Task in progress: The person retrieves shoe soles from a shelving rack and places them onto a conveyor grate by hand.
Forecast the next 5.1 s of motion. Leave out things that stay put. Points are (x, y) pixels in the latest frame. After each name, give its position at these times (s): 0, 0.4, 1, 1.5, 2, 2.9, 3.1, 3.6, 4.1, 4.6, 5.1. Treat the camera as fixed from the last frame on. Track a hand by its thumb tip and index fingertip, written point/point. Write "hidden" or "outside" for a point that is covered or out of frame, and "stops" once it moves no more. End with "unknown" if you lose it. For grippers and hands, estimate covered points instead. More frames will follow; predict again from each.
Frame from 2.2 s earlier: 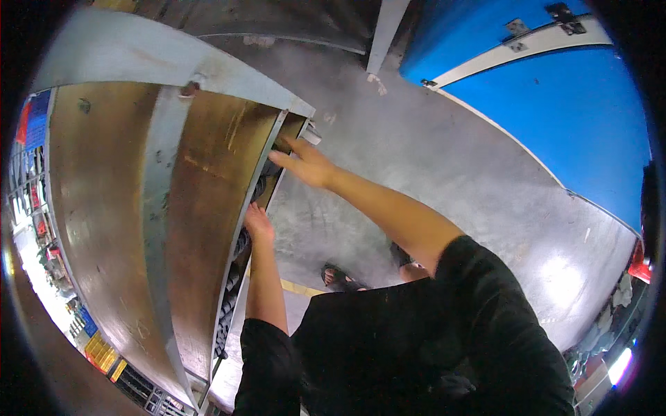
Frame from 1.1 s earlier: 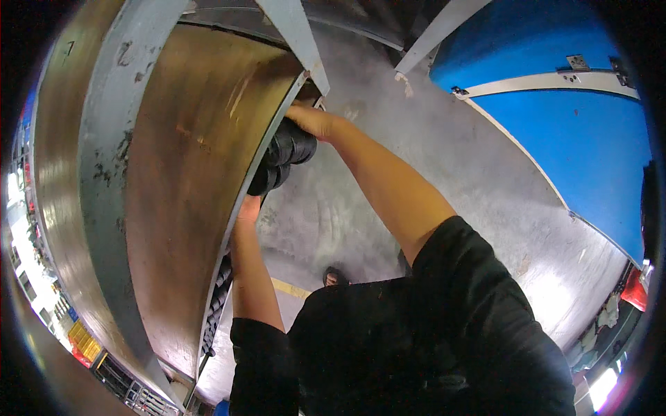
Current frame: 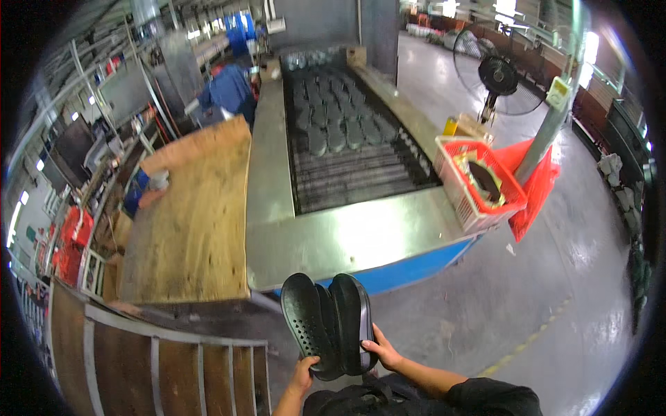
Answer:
first stack of black shoe soles: (352, 322) (353, 243) (342, 215) (354, 190) (355, 146) (356, 147) (352, 135) stops
second stack of black shoe soles: (310, 322) (319, 248) (295, 229) (295, 229) (295, 229) (295, 229) (295, 229) (325, 239) (339, 238) (347, 204) (362, 174)
left hand: (314, 358)/(317, 350) (321, 266)/(325, 263) (365, 241)/(341, 229) (342, 215)/(338, 213) (339, 166)/(334, 169) (337, 173)/(326, 162) (321, 180)/(307, 172) (315, 244)/(302, 249) (330, 237)/(323, 245) (335, 210)/(331, 214) (371, 189)/(347, 179)
right hand: (363, 342)/(367, 323) (356, 251)/(354, 247) (368, 228)/(359, 247) (358, 205)/(348, 219) (360, 157)/(360, 163) (395, 154)/(399, 154) (389, 161)/(390, 162) (344, 237)/(346, 250) (349, 223)/(347, 245) (351, 202)/(344, 213) (379, 180)/(374, 186)

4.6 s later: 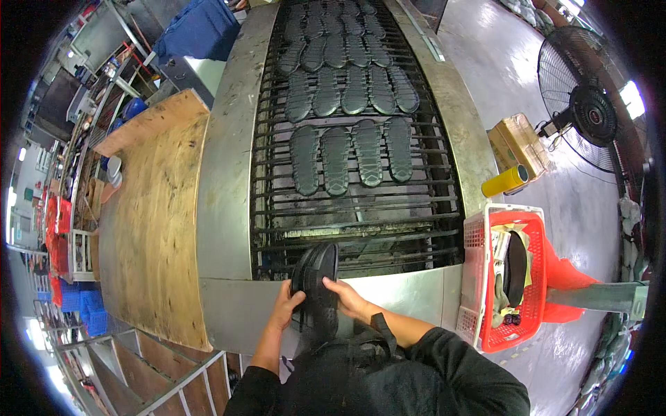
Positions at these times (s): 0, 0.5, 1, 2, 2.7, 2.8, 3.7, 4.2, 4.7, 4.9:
second stack of black shoe soles: (316, 288) (351, 227) (350, 219) (334, 227) stops
left hand: (299, 291)/(297, 277) (360, 248)/(329, 219) (331, 240)/(308, 218) (346, 283)/(328, 266) (302, 408)/(303, 408) outside/(300, 415) (242, 401)/(247, 399) (241, 387)/(230, 384) (238, 384)/(230, 380) (237, 394)/(240, 387)
right hand: (324, 278)/(314, 283) (378, 221)/(371, 223) (377, 230)/(389, 214) (386, 247)/(391, 235) (318, 340)/(324, 337) (302, 352)/(312, 352) (243, 375)/(252, 365) (225, 371)/(224, 364) (223, 362)/(228, 362) (235, 379)/(236, 372)

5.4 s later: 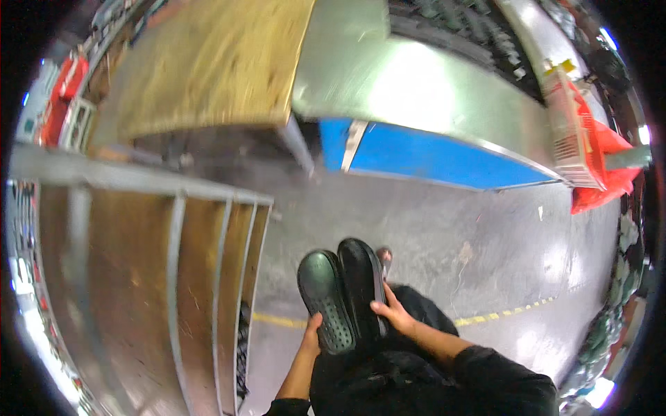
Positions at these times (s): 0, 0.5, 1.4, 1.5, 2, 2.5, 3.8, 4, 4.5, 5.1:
third stack of black shoe soles: (362, 288) (477, 167) outside (491, 14) (497, 40) (476, 35) (466, 11) stops
fourth stack of black shoe soles: (326, 300) (389, 157) (379, 102) (379, 102) (379, 102) (379, 102) (440, 95) (465, 112) (483, 113) (474, 107)
left hand: (315, 313)/(326, 305) (395, 160)/(405, 167) (461, 29)/outside (475, 35)/(430, 3) (490, 53)/(460, 29) (446, 47)/(428, 27) (474, 69)/(445, 69) (487, 104)/(457, 78) (493, 111)/(466, 89) (489, 117)/(480, 90)
right hand: (372, 304)/(379, 282) (479, 184)/(462, 168) (475, 32)/(452, 43) (494, 30)/(468, 33) (490, 64)/(479, 64) (503, 77)/(503, 80) (459, 89)/(444, 100) (489, 98)/(476, 104) (499, 100)/(491, 103) (513, 113)/(519, 108)

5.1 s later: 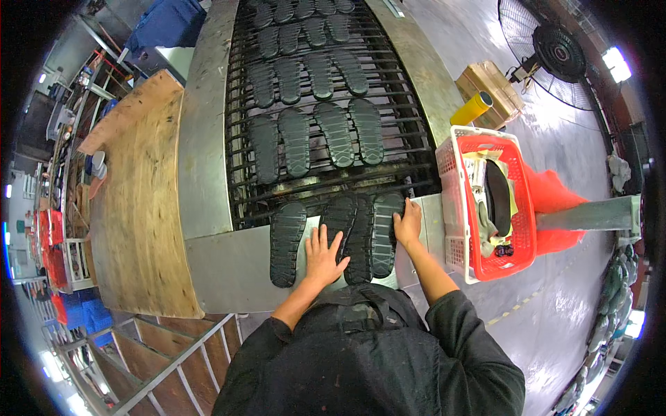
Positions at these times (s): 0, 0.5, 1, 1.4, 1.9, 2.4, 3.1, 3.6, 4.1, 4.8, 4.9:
fourth stack of black shoe soles: (338, 239) (331, 237) (330, 230) (333, 199) (332, 190) (330, 181) (327, 172) (327, 172) hidden hidden hidden
left hand: (345, 256)/(334, 230) (313, 266)/(299, 241) (325, 253)/(305, 231) (327, 221)/(307, 201) (321, 207)/(300, 190) (318, 230)/(302, 210) (349, 373)/(353, 375) (360, 404)/(366, 401) outside outside outside
right hand: (395, 212)/(407, 198) (344, 240)/(358, 217) (342, 248)/(351, 221) (349, 202)/(357, 180) (360, 205)/(366, 185) (358, 229)/(359, 210) (365, 241)/(356, 227) (334, 290)/(335, 273) (312, 353)/(316, 342) (315, 385)/(315, 382) (318, 394)/(323, 394)

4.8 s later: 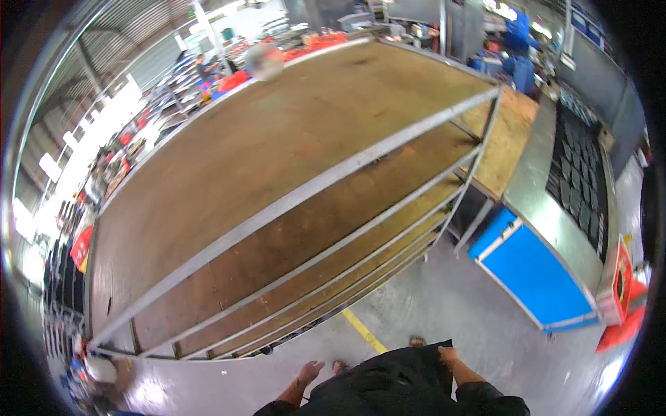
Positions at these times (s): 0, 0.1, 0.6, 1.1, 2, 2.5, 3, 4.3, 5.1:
fifth stack of black shoe soles: hidden hidden (339, 311) (339, 311) (337, 306) (387, 340) (502, 316) (578, 228) (591, 231)
sixth stack of black shoe soles: hidden hidden (307, 325) (307, 325) (303, 325) (345, 357) (445, 290) (543, 221) (542, 213)
left hand: (327, 364)/(322, 360) (321, 356)/(314, 354) (324, 336)/(317, 339) (303, 313)/(304, 314) (309, 307)/(312, 308) (346, 358)/(351, 362) (436, 315)/(436, 297) (548, 213)/(549, 222) (580, 230)/(567, 229)
right hand: (438, 351)/(438, 350) (434, 362)/(434, 366) (390, 345)/(394, 348) (347, 291)/(347, 289) (335, 292)/(332, 289) (386, 350)/(389, 354) (496, 337)/(500, 316) (580, 242)/(569, 236) (590, 238)/(593, 244)

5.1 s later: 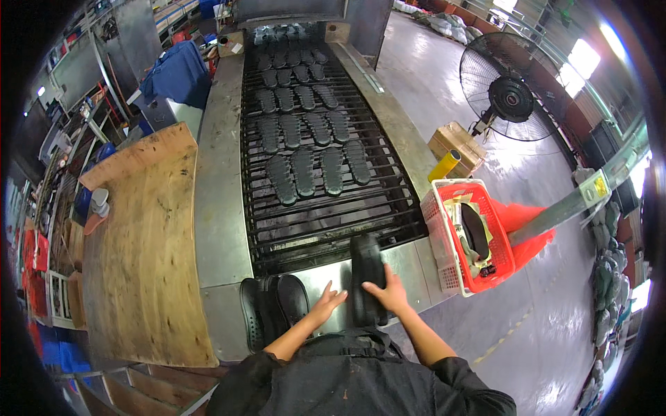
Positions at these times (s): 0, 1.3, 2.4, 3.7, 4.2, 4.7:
fifth stack of black shoe soles: (367, 281) (328, 223) (327, 196) stops
sixth stack of black shoe soles: (274, 309) (274, 309) (312, 307) (327, 286) (355, 288) (352, 272)
left hand: (346, 295)/(331, 285) (286, 226)/(273, 229) (291, 306)/(279, 310) (307, 279)/(321, 273) (350, 284)/(329, 270) (336, 264)/(334, 266)
right hand: (371, 286)/(385, 270) (365, 221)/(366, 222) (332, 296)/(337, 302) (354, 270)/(346, 265) (365, 287)/(362, 287) (363, 267)/(354, 269)

